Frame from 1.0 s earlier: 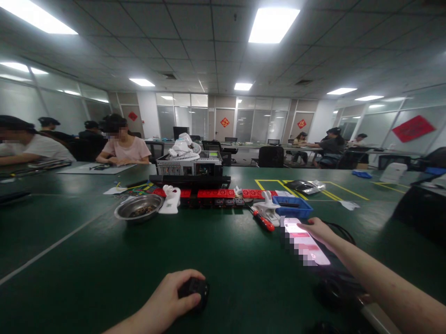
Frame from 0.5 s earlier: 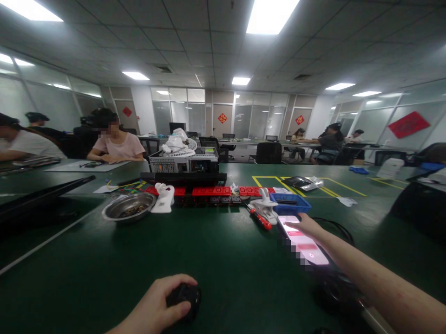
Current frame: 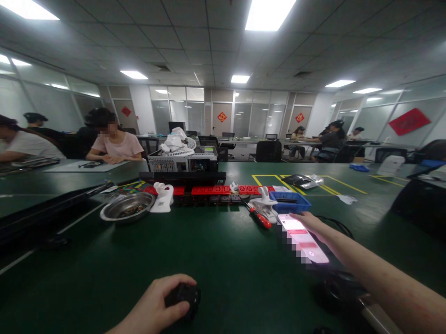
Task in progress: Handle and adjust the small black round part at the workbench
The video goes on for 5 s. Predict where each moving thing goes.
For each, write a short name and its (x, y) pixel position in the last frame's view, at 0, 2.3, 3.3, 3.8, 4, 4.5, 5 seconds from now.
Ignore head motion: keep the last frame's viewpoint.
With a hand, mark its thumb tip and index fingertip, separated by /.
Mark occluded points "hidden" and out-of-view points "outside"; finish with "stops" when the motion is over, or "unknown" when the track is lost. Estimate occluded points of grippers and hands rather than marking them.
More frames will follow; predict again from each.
small black round part: (184, 301) (183, 297) (173, 305) (177, 303) (173, 304) (180, 307) (170, 311)
left hand: (188, 302)/(195, 286) (186, 299)/(192, 284) (176, 294)/(185, 283) (179, 323)/(188, 281) (170, 295)/(185, 281) (180, 332)/(189, 281) (172, 283)/(187, 275)
right hand: (290, 214)/(296, 213) (314, 230)/(311, 221) (175, 328)/(182, 272) (186, 289)/(193, 295) (176, 321)/(181, 295) (193, 283)/(193, 298) outside/(177, 300)

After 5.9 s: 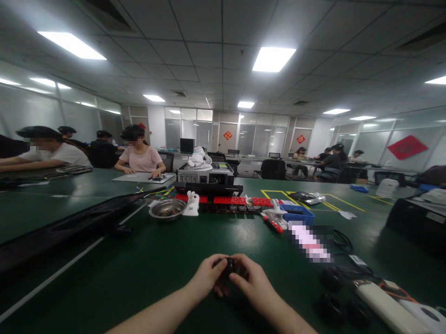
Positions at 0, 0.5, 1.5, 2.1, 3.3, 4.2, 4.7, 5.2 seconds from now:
left hand: (228, 259)/(229, 258) (234, 287)/(233, 258) (234, 282)/(232, 253) (235, 281)/(234, 256) (235, 283)/(232, 253) (235, 282)/(231, 250) (228, 260)/(225, 249) (233, 274)/(229, 249)
right hand: (232, 274)/(230, 263) (235, 259)/(235, 272) (234, 259)/(236, 274) (239, 254)/(234, 271) (233, 263)/(233, 274) (232, 264)/(232, 272) (234, 268)/(231, 256) (234, 265)/(230, 267)

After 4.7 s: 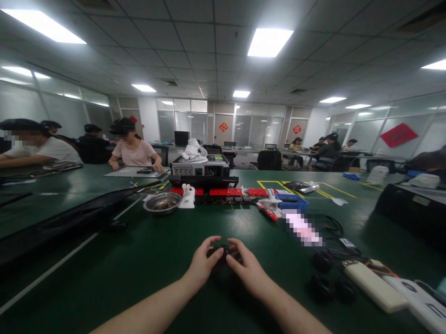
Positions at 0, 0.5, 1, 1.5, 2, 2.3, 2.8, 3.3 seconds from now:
small black round part: (223, 253) (221, 258) (223, 258) (226, 256) (224, 261) (225, 258) (223, 260) (233, 267)
left hand: (223, 249)/(221, 238) (228, 261)/(224, 238) (229, 261)/(224, 239) (224, 250)/(223, 239) (231, 272)/(227, 241) (224, 254)/(224, 240) (229, 270)/(226, 239) (237, 288)/(231, 246)
right hand: (229, 256)/(227, 245) (229, 253)/(226, 255) (235, 243)/(230, 251) (229, 261)/(226, 252) (233, 244)/(228, 263) (228, 265)/(226, 253) (233, 245)/(229, 258) (235, 272)/(235, 262)

